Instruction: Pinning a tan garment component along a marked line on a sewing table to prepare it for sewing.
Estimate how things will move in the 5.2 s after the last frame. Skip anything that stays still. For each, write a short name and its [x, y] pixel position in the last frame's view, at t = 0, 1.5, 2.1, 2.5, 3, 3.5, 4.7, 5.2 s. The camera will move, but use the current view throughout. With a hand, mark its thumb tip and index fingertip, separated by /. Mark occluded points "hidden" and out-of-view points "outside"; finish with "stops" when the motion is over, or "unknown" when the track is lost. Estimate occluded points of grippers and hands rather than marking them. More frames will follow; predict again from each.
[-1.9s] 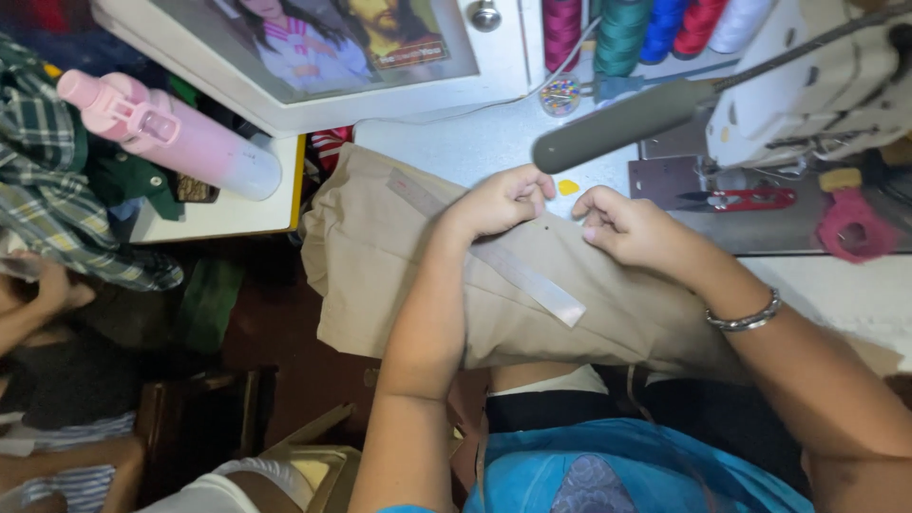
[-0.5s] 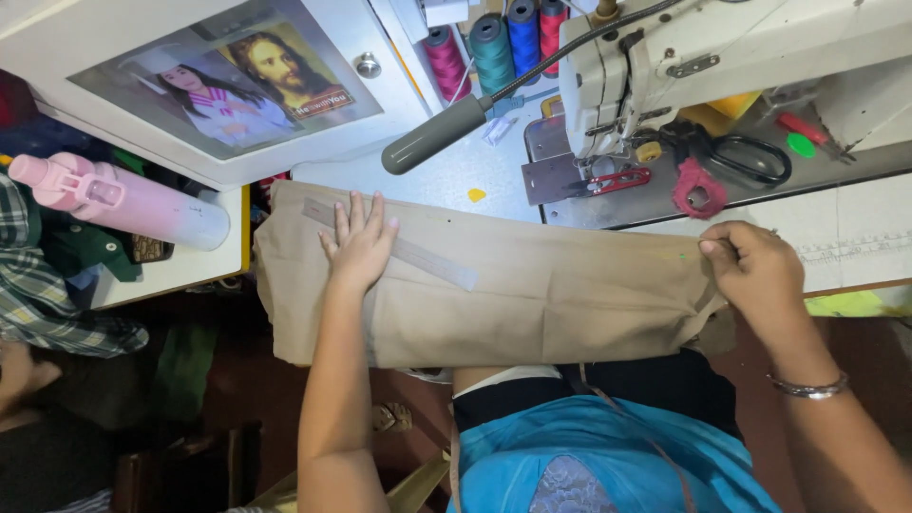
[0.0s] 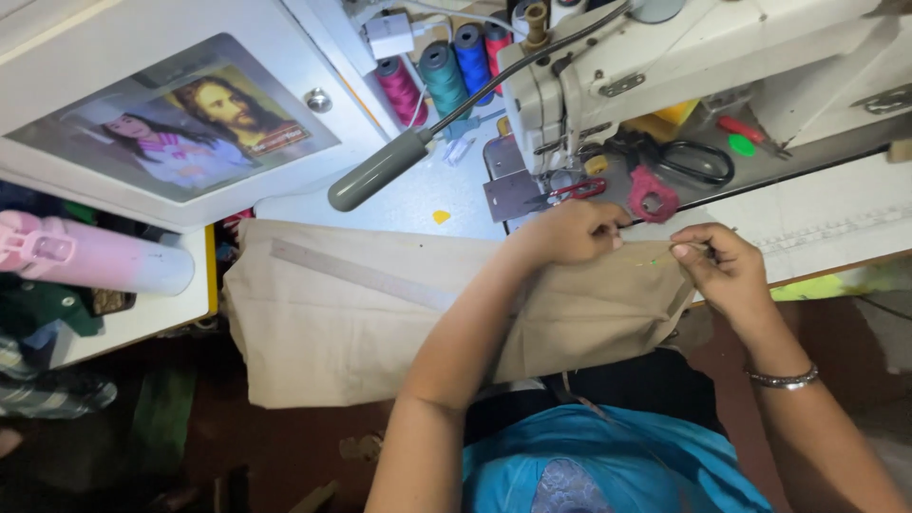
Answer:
left hand: [618, 240]/[630, 223] [615, 248]/[647, 249] [617, 239]/[645, 228] [612, 238]/[644, 231] [614, 242]/[644, 245] stops
right hand: [678, 248]/[676, 242] [664, 270]/[664, 271] [667, 263]/[667, 266] [663, 263]/[665, 264] [659, 263]/[663, 263] [663, 263]/[660, 266] [655, 266]/[657, 265] [645, 267]/[649, 259]

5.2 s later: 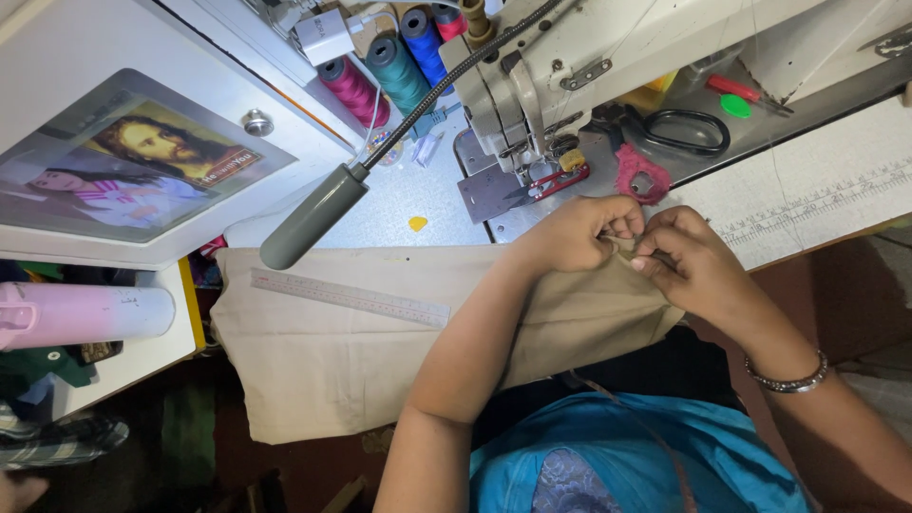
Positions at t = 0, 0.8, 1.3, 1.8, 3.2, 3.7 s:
tan trousers: [423, 335] [422, 335] [423, 334] [437, 311] [439, 313] [429, 317]
metal ruler: [351, 296] [351, 296] [351, 296] [351, 296] [361, 210] [357, 218]
left hand: [600, 245]/[638, 238] [596, 252]/[636, 233] [601, 248]/[635, 233] [593, 228]/[621, 210] [357, 299]/[318, 284] [277, 256]/[258, 260]
right hand: [637, 262]/[640, 252] [637, 258]/[641, 256] [636, 260]/[637, 252] [634, 254]/[625, 236] [443, 187]/[439, 165] [464, 283]/[457, 272]

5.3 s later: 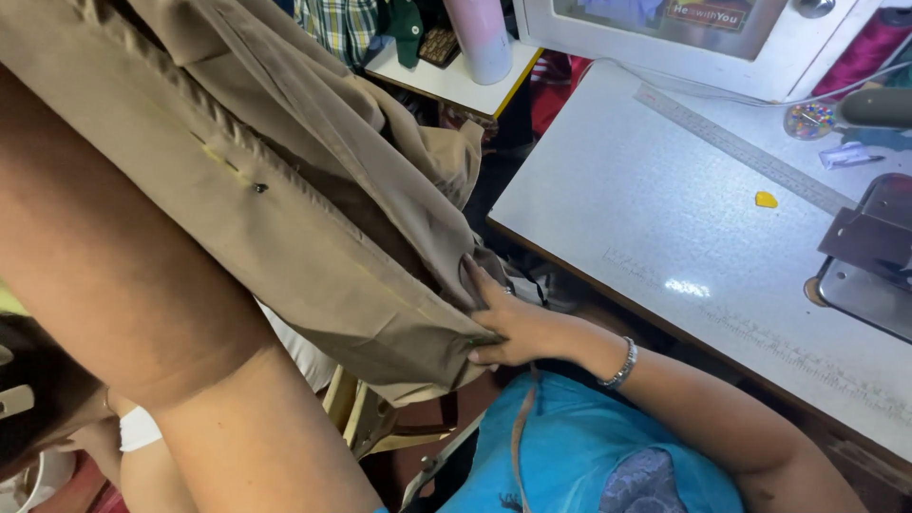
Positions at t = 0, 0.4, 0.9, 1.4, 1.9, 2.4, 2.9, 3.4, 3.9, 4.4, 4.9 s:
tan trousers: [285, 185] [419, 184] [649, 200] [709, 228] [623, 277] [687, 268] [691, 271] [686, 265] [696, 303] [696, 299] [685, 290]
left hand: [219, 47]/[223, 33] [315, 111]/[315, 102] unknown
right hand: [472, 361]/[450, 316] [662, 354]/[640, 335] [895, 440]/[881, 423] outside/[886, 371] outside outside/[894, 348] [902, 343]/[884, 327] [877, 498]/[905, 439] outside outside [898, 341]/[887, 317]

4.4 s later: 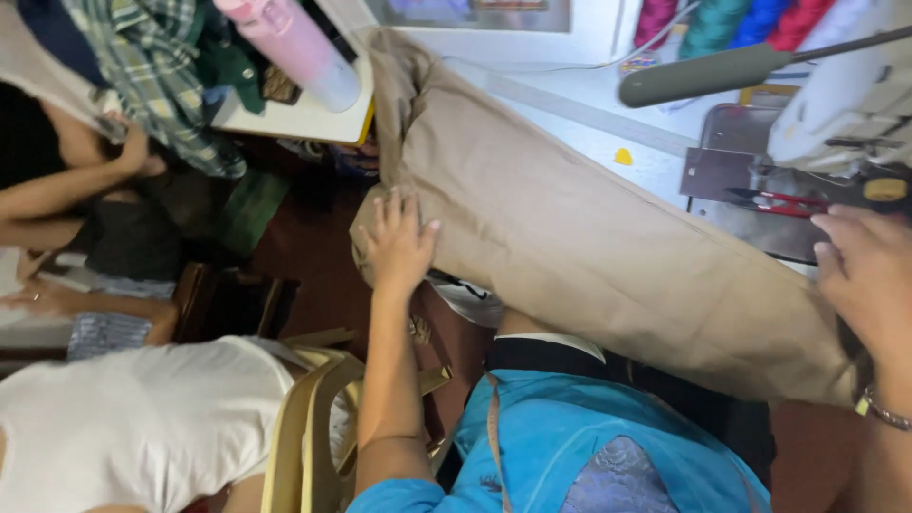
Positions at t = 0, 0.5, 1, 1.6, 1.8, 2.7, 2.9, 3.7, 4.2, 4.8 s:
tan trousers: [591, 249] [578, 245] [571, 245] [579, 217] [582, 222] [585, 249] [589, 241] [593, 238] [589, 234] [584, 237]
red thread snips: [781, 202] [781, 202] [668, 239] [448, 175] [454, 175] [648, 234] [677, 232] [693, 230] [676, 214] [623, 168]
left hand: [433, 223]/[412, 196] [407, 226]/[406, 215] [425, 239]/[400, 203] [437, 200]/[434, 204] [381, 186]/[385, 187] [578, 150]/[581, 148] [589, 155]/[587, 153] [591, 161]/[588, 161] [592, 151]/[590, 151] [598, 148]/[596, 148]
right hand: [831, 248]/[819, 217] [765, 229]/[752, 210] [687, 230]/[669, 220] [457, 159]/[445, 177] [458, 160]/[449, 176] [649, 241]/[638, 242] [684, 236]/[665, 236] [701, 233]/[673, 231] [682, 219]/[666, 213] [630, 179]/[637, 168]

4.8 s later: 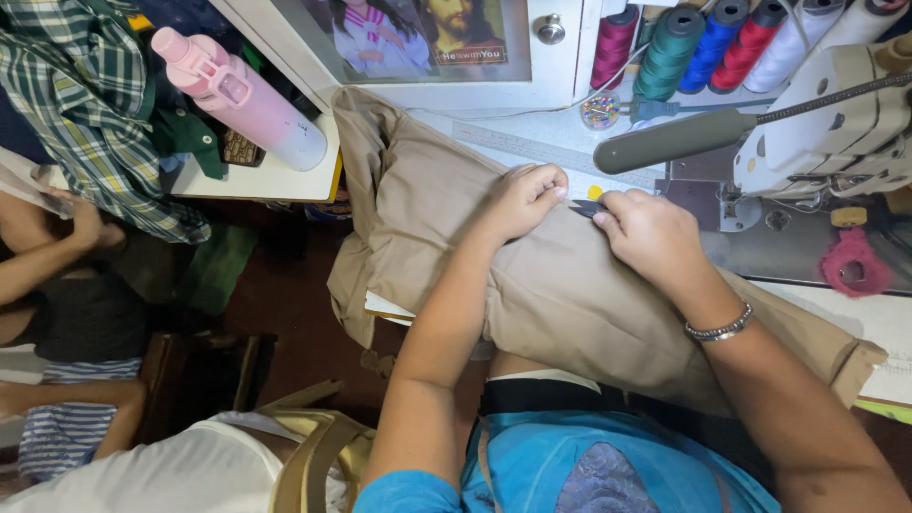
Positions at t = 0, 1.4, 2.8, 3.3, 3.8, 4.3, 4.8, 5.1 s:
tan trousers: [563, 278] [566, 282] [587, 300] stops
red thread snips: [591, 209] [614, 200] [703, 280] [700, 279] stops
left hand: [565, 191]/[563, 192] [448, 144]/[447, 141] [615, 211]/[618, 213] [603, 241]/[610, 240] [602, 230]/[601, 232] [603, 245]/[607, 243] [607, 253]/[608, 243] [605, 216]/[599, 218]
right hand: [600, 217]/[604, 204] [627, 215]/[620, 198] [697, 290]/[698, 269] [690, 292]/[696, 268] stops

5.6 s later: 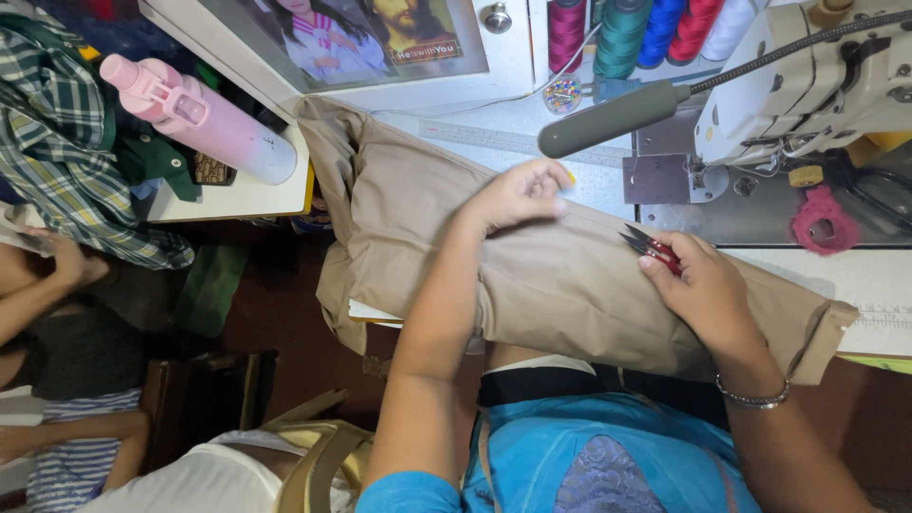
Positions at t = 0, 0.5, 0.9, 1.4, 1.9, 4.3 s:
red thread snips: [654, 249] [654, 249] [617, 233] [596, 217] hidden hidden
left hand: [564, 211]/[568, 191] [562, 194]/[559, 196] [554, 175]/[552, 179] [545, 164]/[543, 168] [536, 151]/[535, 151] [525, 171]/[522, 167]
right hand: [647, 262]/[653, 237] [649, 261]/[654, 238] [615, 244]/[620, 220] [600, 223]/[601, 210] [586, 191]/[583, 182] outside

